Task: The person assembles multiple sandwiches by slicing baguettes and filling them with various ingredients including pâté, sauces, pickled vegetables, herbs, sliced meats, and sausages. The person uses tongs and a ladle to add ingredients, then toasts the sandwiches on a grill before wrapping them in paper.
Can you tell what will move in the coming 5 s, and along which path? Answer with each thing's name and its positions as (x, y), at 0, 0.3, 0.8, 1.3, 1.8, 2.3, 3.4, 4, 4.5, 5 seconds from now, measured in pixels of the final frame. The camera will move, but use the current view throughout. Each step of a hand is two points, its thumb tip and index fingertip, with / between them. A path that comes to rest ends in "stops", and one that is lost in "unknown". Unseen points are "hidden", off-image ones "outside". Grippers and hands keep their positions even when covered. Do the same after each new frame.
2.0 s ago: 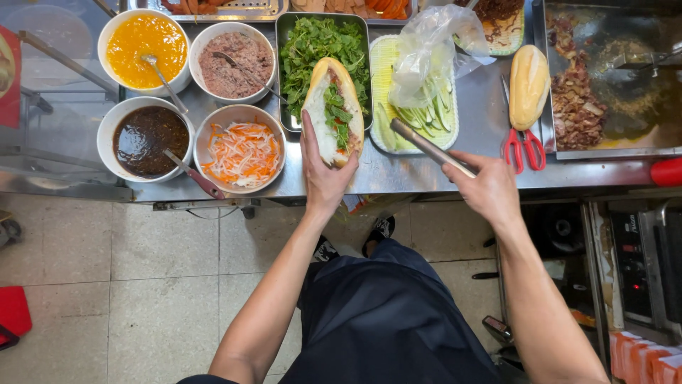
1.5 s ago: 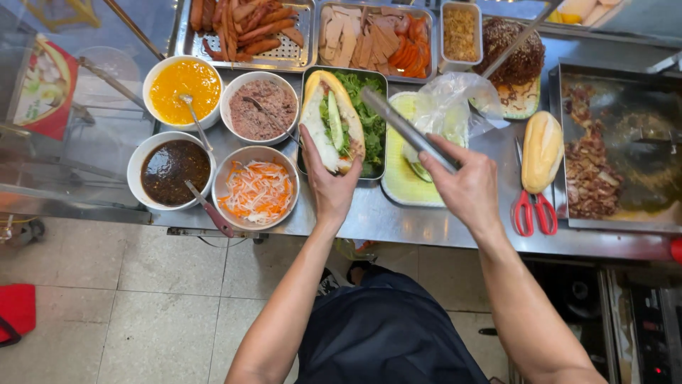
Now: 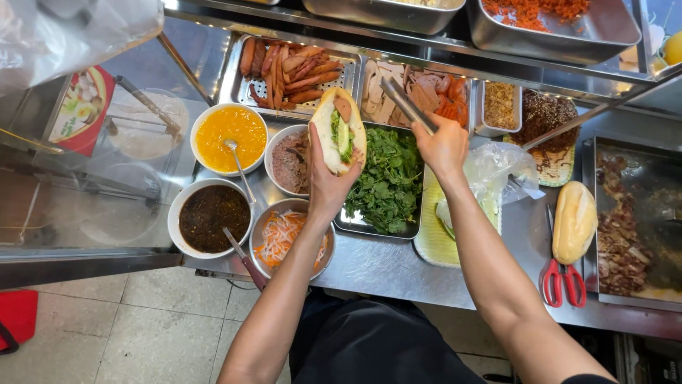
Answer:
split baguette sandwich: (339, 131) (339, 132) (387, 117) (394, 130) (384, 126) (235, 198) (213, 167) (191, 184) (206, 245) (217, 249)
metal tongs: (408, 106) (410, 109) (464, 132) (486, 105) (446, 160) (369, 177) (281, 100) (302, 215) (336, 241) (344, 243)
brown sausage slice: (342, 108) (343, 109) (392, 94) (401, 105) (389, 100) (221, 168) (199, 136) (168, 159) (183, 221) (197, 225)
pale pork roll slice: hidden hidden (391, 113) (397, 126) (387, 114) (234, 189) (212, 158) (188, 176) (202, 237) (214, 240)
red-edged pork slice: hidden hidden hidden hidden (392, 137) (254, 218) (226, 187) (214, 201) (227, 260) (238, 264)
fried sausage strip: hidden hidden hidden hidden hidden hidden hidden (181, 189) (195, 250) (208, 253)
left hand: (356, 166)/(306, 123) (358, 166)/(307, 123) (404, 152)/(357, 108) (408, 165)/(364, 119) (403, 165)/(353, 120) (280, 224)/(196, 215) (255, 198)/(176, 174) (249, 208)/(157, 205) (260, 262)/(169, 269) (268, 266)/(182, 272)
right hand: (413, 121)/(427, 108) (418, 125)/(423, 113) (475, 158)/(481, 141) (489, 116)/(494, 113) (467, 178)/(464, 161) (395, 192)/(391, 169) (302, 114)/(307, 97) (331, 235)/(329, 206) (361, 250)/(356, 230) (374, 251)/(371, 229)

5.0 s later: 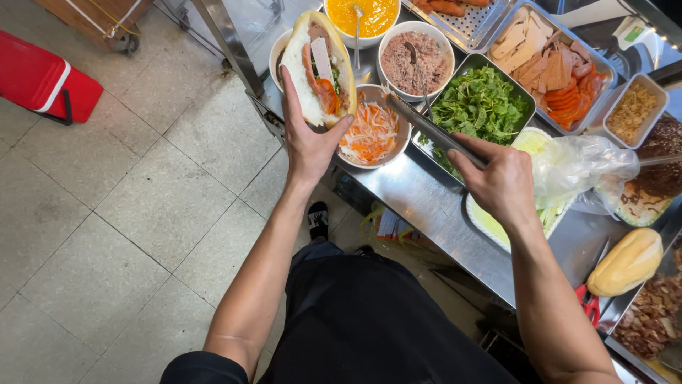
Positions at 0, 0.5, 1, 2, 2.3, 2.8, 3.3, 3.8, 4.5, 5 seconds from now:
split baguette sandwich: (319, 69) (363, 73) (349, 61) (299, 64) (264, 103) (269, 123) (277, 123) (294, 77) (301, 95) (269, 102)
metal tongs: (433, 131) (410, 89) (413, 117) (392, 127) (356, 133) (360, 158) stops
ladle with dark red handle: (326, 122) (326, 122) (326, 122) (326, 122) (326, 122) (345, 83) (366, 58) (400, 51) (391, 38) (350, 60)
red-edged pork slice: (328, 96) (375, 104) hidden hidden hidden hidden hidden hidden hidden hidden
fried sausage strip: (310, 68) (358, 76) (339, 57) (286, 55) (253, 96) hidden hidden hidden hidden hidden
bunch of pickled carrot and daikon: hidden (365, 57) (353, 56) (302, 64) (268, 105) (273, 126) (282, 125) (301, 82) (305, 89) (272, 100)
left hand: (349, 119)/(282, 68) (391, 132)/(327, 74) (382, 119)/(311, 57) (339, 126)/(260, 67) (275, 147)/(227, 111) (269, 169)/(237, 128) (276, 166)/(245, 126) (292, 116)/(260, 73) (299, 160)/(260, 93) (265, 151)/(233, 101)
right hand: (453, 157)/(459, 138) (425, 127)/(439, 95) (437, 161)/(445, 133) (405, 154)/(417, 136) (360, 170)/(358, 137) (353, 89)/(351, 77) (404, 60)/(401, 51) (475, 54)/(467, 48) (474, 81)/(471, 62) (402, 97)/(400, 81)

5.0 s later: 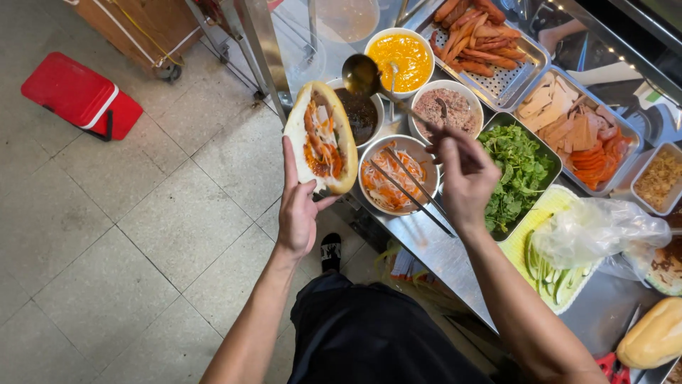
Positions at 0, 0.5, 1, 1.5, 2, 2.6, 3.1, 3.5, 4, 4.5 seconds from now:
split baguette sandwich: (321, 138) (424, 109) (678, 338) outside outside outside outside outside hidden hidden
ladle with dark red handle: (405, 109) (363, 119) (331, 127) stops
bunch of pickled carrot and daikon: (324, 137) (426, 106) outside outside hidden hidden hidden hidden hidden hidden
left hand: (313, 183)/(287, 134) (399, 155)/(398, 92) (634, 359)/(670, 302) outside outside outside outside outside outside outside
right hand: (446, 144)/(445, 129) (405, 178)/(403, 170) (666, 382)/(649, 341) outside outside outside outside outside outside outside

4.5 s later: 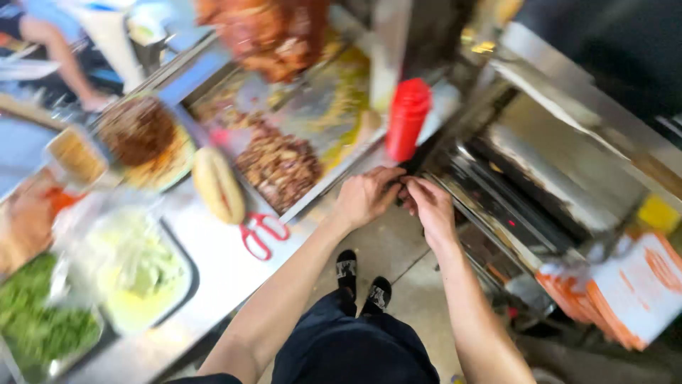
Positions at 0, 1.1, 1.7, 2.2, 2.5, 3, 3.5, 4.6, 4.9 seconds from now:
split baguette with chili sauce: (218, 185) (109, 312) outside outside outside outside outside outside outside
left hand: (393, 190)/(395, 175) outside/(34, 349) outside outside outside outside outside outside outside
right hand: (411, 183)/(404, 181) (90, 333)/(92, 262) outside outside outside outside outside outside outside

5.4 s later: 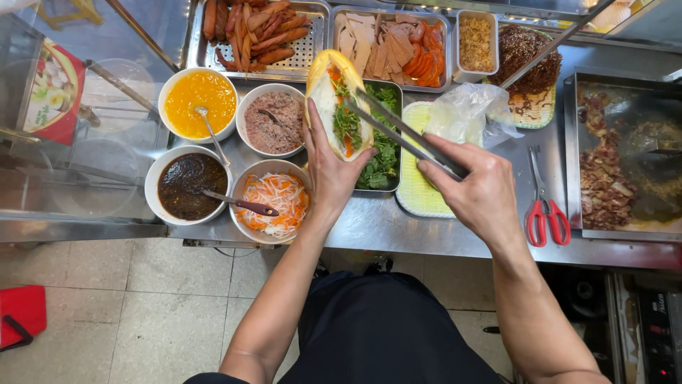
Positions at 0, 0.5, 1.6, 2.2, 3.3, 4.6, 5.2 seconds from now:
split baguette with chili sauce: (340, 105) (372, 113) (450, 130) (383, 108) (218, 84) (302, 74) (319, 65)
metal tongs: (405, 135) (411, 123) (517, 199) (451, 149) (260, 27) (383, 68) (384, 62)
bunch of cilantro: (346, 122) (375, 128) (449, 141) (384, 129) (229, 109) (305, 98) (321, 88)
cucumber strip: hidden hidden hidden (384, 113) (220, 89) (305, 80) (325, 73)
brown sausage slice: hidden hidden hidden hidden hidden (301, 50) (323, 41)
left hand: (376, 151)/(305, 97) (402, 167)/(339, 107) (463, 183)/(421, 114) (408, 159)/(349, 98) (262, 123)/(179, 82) (330, 118)/(270, 60) (345, 111)/(291, 45)
right hand: (421, 165)/(431, 136) (425, 160)/(435, 130) (530, 224)/(537, 216) (463, 182)/(478, 159) (278, 44)/(273, 21) (392, 86)/(398, 70) (418, 80)/(420, 64)

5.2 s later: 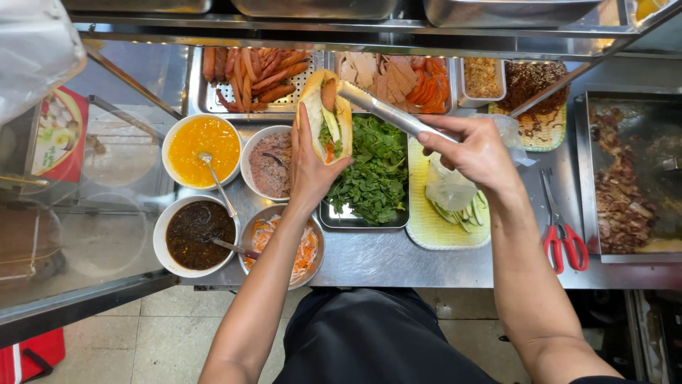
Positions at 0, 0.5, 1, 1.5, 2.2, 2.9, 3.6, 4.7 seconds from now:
split baguette with chili sauce: (325, 117) (313, 117) (346, 110) (374, 104) (311, 101) (194, 143) (208, 137) (213, 264)
metal tongs: (392, 115) (389, 110) (400, 125) (459, 73) (362, 140) (260, 72) (260, 172) (324, 262)
bunch of cilantro: (328, 140) (317, 138) (345, 135) (374, 132) (294, 151) (211, 171) (237, 169) (241, 284)
cucumber strip: (331, 125) (318, 122) (354, 126) hidden hidden hidden hidden hidden
brown sausage slice: (328, 94) (311, 92) (350, 84) (378, 73) (306, 70) (175, 115) (189, 110) (190, 242)
pale pork roll slice: hidden hidden (342, 113) (372, 101) (308, 90) (185, 135) (201, 129) (208, 258)
red-edged pork slice: hidden hidden hidden hidden (311, 112) (200, 155) (220, 156) (230, 272)
fried sausage strip: hidden hidden hidden hidden hidden hidden (197, 149) (211, 276)
left hand: (353, 160)/(296, 100) (344, 157)/(281, 105) (368, 160)/(318, 93) (395, 155)/(343, 88) (347, 142)/(277, 92) (239, 174)/(155, 144) (267, 172)/(173, 148) (271, 279)/(178, 283)
right hand: (428, 135)/(429, 116) (398, 126)/(403, 109) (421, 142)/(424, 120) (464, 89)/(471, 84) (385, 161)/(385, 143) (272, 86)/(273, 72) (280, 199)/(289, 173) (356, 281)/(353, 252)

